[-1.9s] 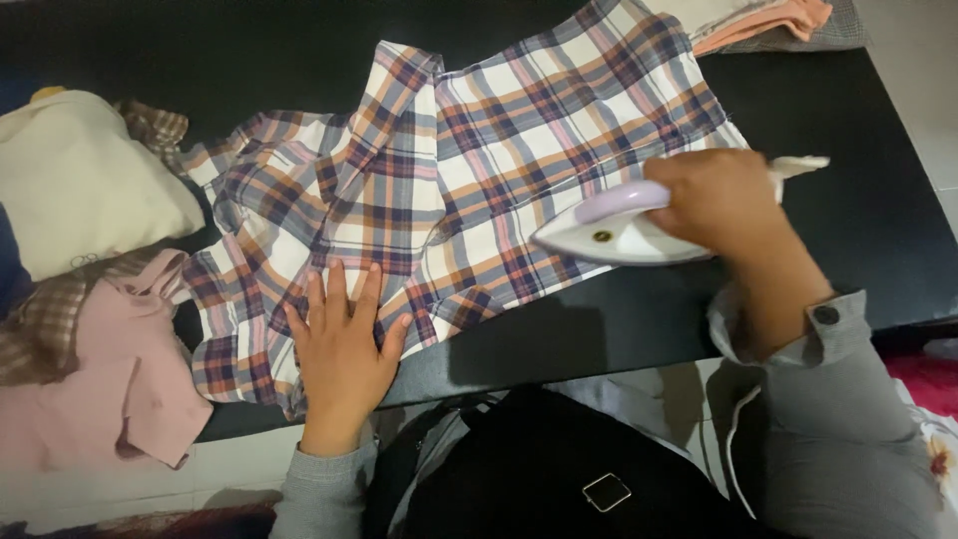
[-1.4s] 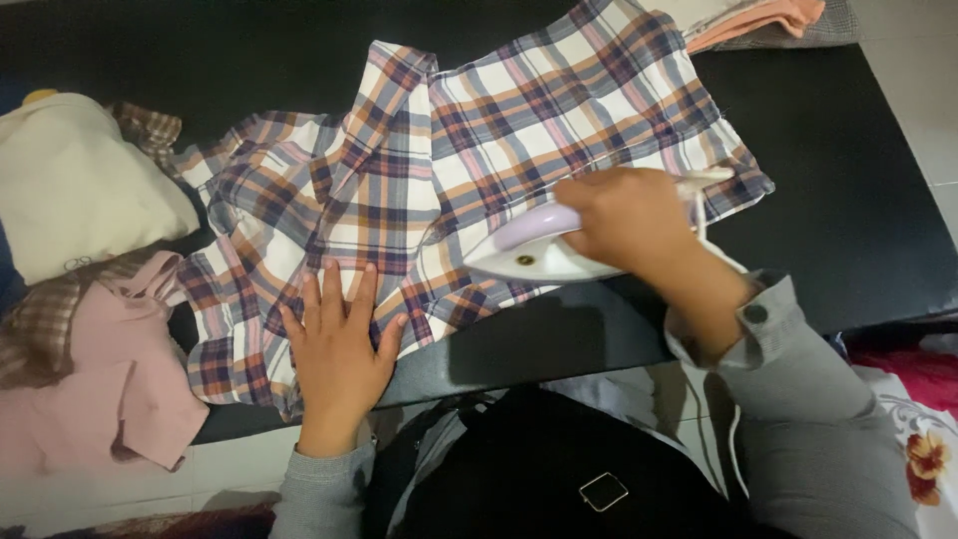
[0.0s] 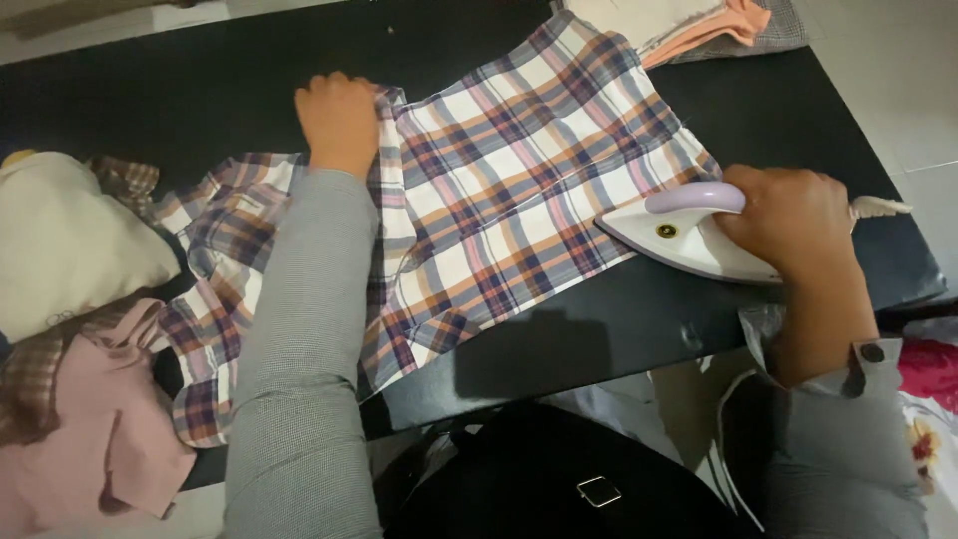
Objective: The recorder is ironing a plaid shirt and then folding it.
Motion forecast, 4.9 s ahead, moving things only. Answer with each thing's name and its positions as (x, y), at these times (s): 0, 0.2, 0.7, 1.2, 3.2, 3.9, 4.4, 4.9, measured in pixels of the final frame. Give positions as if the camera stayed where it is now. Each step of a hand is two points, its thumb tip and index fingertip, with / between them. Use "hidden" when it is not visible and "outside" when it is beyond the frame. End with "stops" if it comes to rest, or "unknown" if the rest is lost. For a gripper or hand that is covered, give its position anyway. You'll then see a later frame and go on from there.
white and purple iron: (716, 234) (717, 234) (710, 235) (710, 235) (750, 238) (535, 199) (473, 234) (506, 209)
white, navy and orange plaid shirt: (434, 232) (437, 233) (430, 233) (411, 210) (408, 227) stops
left hand: (364, 99)/(356, 90) (351, 80)/(336, 75) (236, 21)/(251, 18) (464, 259)/(459, 237) (348, 316)/(334, 302) (319, 323)/(298, 340) (282, 325)/(256, 281) (281, 328)/(247, 283)
right hand: (719, 208)/(728, 191) (722, 212)/(733, 198) (712, 217)/(706, 155) (527, 134)/(532, 102) (740, 225)/(742, 199) (546, 187)/(540, 163) (481, 216)/(470, 197) (512, 191)/(510, 175)

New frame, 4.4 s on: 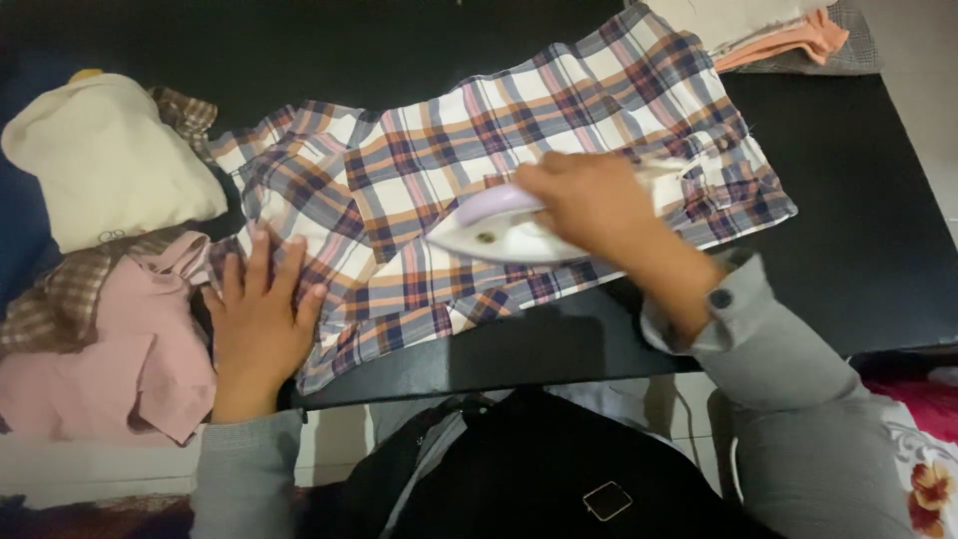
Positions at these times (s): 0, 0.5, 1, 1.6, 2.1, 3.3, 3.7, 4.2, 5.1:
white and purple iron: (536, 225) (571, 203) (573, 207) (581, 189) (615, 203) (882, 262) stops
white, navy and orange plaid shirt: (476, 202) (476, 202) (476, 202) (476, 202) (476, 202) (476, 202) (485, 199) (481, 210) (498, 242)
left hand: (322, 291)/(302, 244) (320, 294)/(292, 245) (322, 295)/(290, 247) (320, 295)/(289, 247) (320, 296)/(289, 249) (304, 281)/(283, 237) (290, 128)/(260, 113) (282, 130)/(262, 138) (302, 232)/(302, 201)
right hand: (536, 208)/(528, 187) (570, 186)/(571, 170) (576, 180)/(576, 161) (584, 170)/(587, 152) (625, 185)/(629, 163) (897, 260)/(907, 210) (635, 91)/(626, 51) (602, 83)/(598, 54) (713, 132)/(708, 102)

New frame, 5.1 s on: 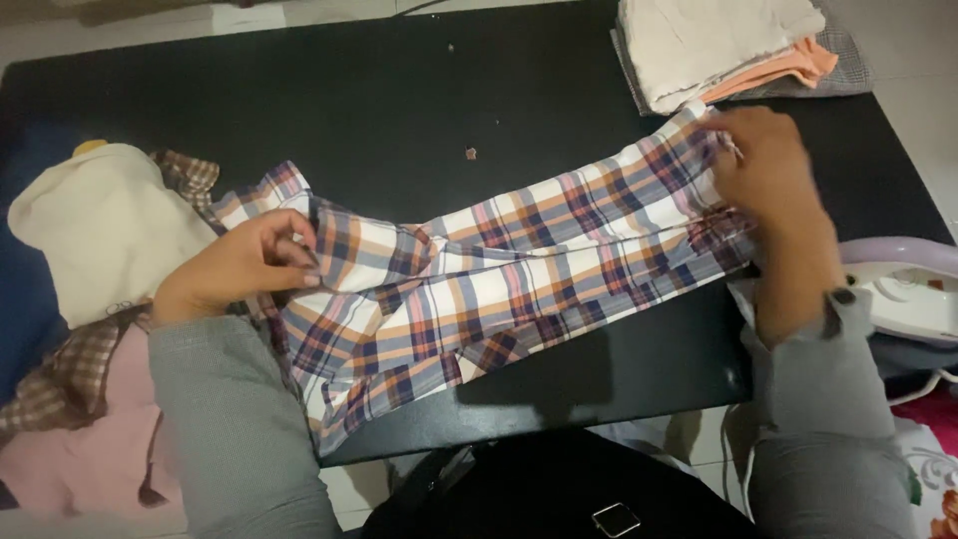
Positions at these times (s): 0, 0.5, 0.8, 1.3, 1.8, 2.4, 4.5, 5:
white and purple iron: (895, 292) (895, 292) (895, 292) (895, 292) (895, 292) (895, 292) hidden (577, 247)
white, navy and orange plaid shirt: (501, 284) (495, 281) (490, 272) (505, 281) (498, 277) (502, 276) (498, 285) (485, 297)
left hand: (311, 281)/(310, 251) (331, 198)/(324, 230) (368, 260)/(370, 249) (412, 330)/(411, 322) (409, 329)/(398, 324) (403, 288)/(402, 291) (335, 252)/(319, 249) (317, 246)/(302, 262)
right hand: (705, 161)/(698, 132) (658, 179)/(673, 136) (658, 180)/(673, 137) (589, 167)/(549, 139) (569, 146)/(551, 127) (854, 207)/(860, 193) unknown

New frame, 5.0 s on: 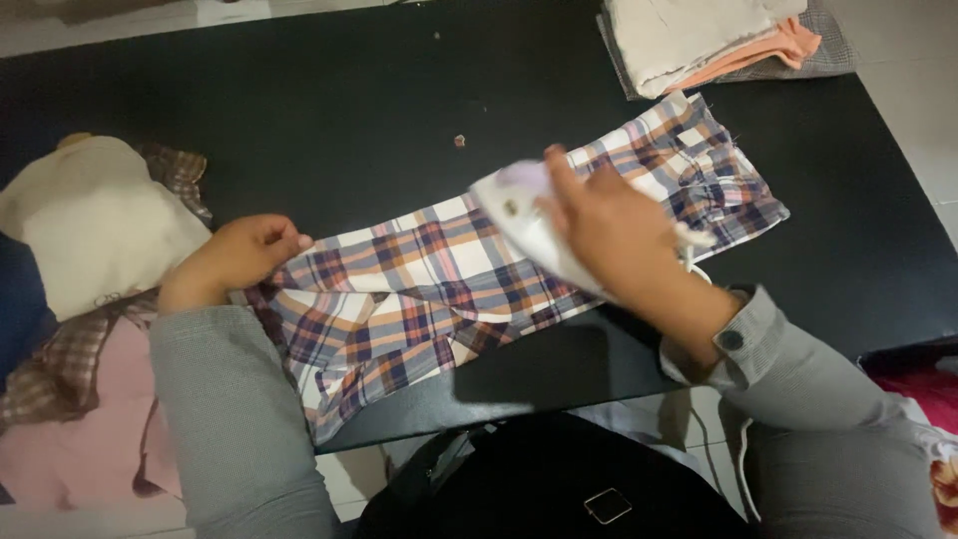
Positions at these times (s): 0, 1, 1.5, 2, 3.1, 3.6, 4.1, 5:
white and purple iron: (569, 232) (656, 186) (560, 243) (515, 246) (731, 250) (804, 241) (871, 234) outside
white, navy and orange plaid shirt: (486, 273) (486, 273) (486, 273) (486, 273) (486, 273) (459, 277) (472, 292) (524, 228)
left hand: (307, 239)/(293, 256) (294, 224)/(271, 219) (427, 304)/(397, 238) (361, 330)/(311, 272) (259, 424)/(196, 443) (244, 437)/(233, 442) (212, 424)/(211, 406) (349, 222)/(340, 140)
right hand: (540, 208)/(547, 156) (643, 150)/(672, 119) (544, 215)/(550, 174) (489, 228)/(491, 182) (730, 230)/(751, 180) unknown

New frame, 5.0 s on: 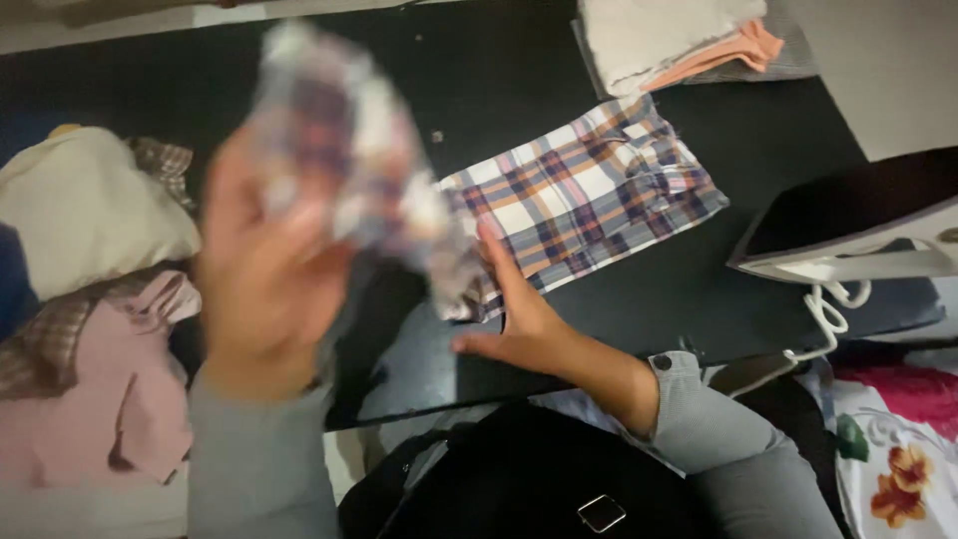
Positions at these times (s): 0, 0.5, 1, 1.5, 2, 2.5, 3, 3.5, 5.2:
white and purple iron: (861, 225) (861, 225) (861, 225) (861, 225) (861, 225) (861, 225) (861, 225) (861, 225) (840, 191)
white, navy and orange plaid shirt: (486, 217) (611, 211) (529, 251) (517, 264) (527, 240) (512, 235) stops
left hand: (320, 209)/(314, 133) (606, 136)/(602, 109) (417, 229)/(397, 226) (543, 203)/(530, 180) (539, 144)/(527, 126) (490, 288)/(451, 219) (459, 290)/(429, 206) (418, 321)/(418, 301) (420, 312)/(392, 203)
right hand: (458, 351)/(481, 242) (562, 261)/(557, 247) (518, 347)/(497, 330) (599, 313)/(622, 308) (631, 259)/(648, 257) (543, 218)/(540, 166) (548, 220)/(566, 164) (556, 222)/(567, 169) (873, 170)/(863, 190)

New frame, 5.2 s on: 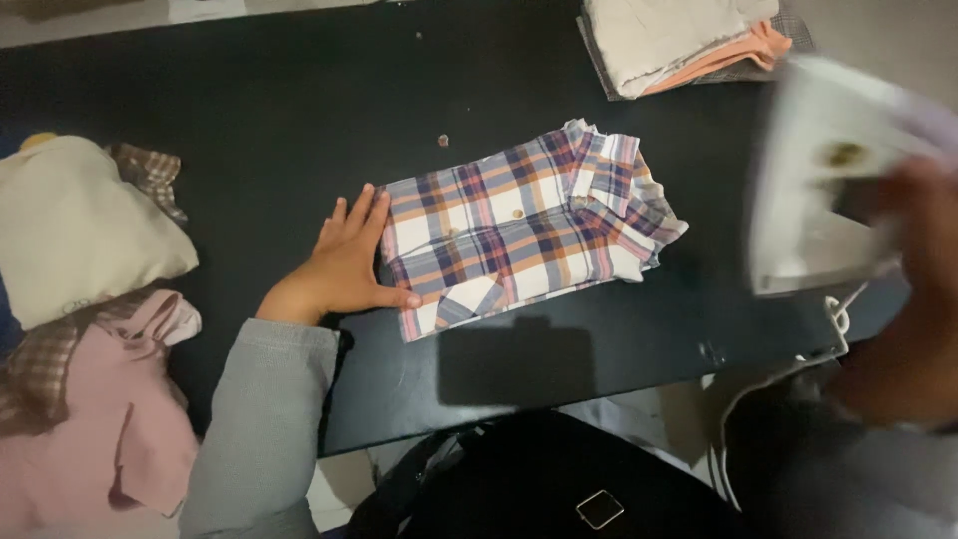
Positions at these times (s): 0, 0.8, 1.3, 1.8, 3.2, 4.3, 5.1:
white and purple iron: (846, 180) (526, 216) (560, 195) (619, 184) (493, 249) (841, 207) (867, 197)
left hand: (416, 309)/(383, 198) (415, 312)/(382, 199) (411, 315)/(380, 199) (411, 315)/(378, 200) (398, 292)/(385, 203) (411, 255)/(361, 215) (444, 207)/(425, 193)
right hand: (870, 157)/(859, 177) (485, 176)/(519, 146) (528, 156)/(564, 129) (598, 131)/(632, 108) (455, 256)/(467, 228) (919, 233)/(900, 221) (619, 233)/(552, 238)

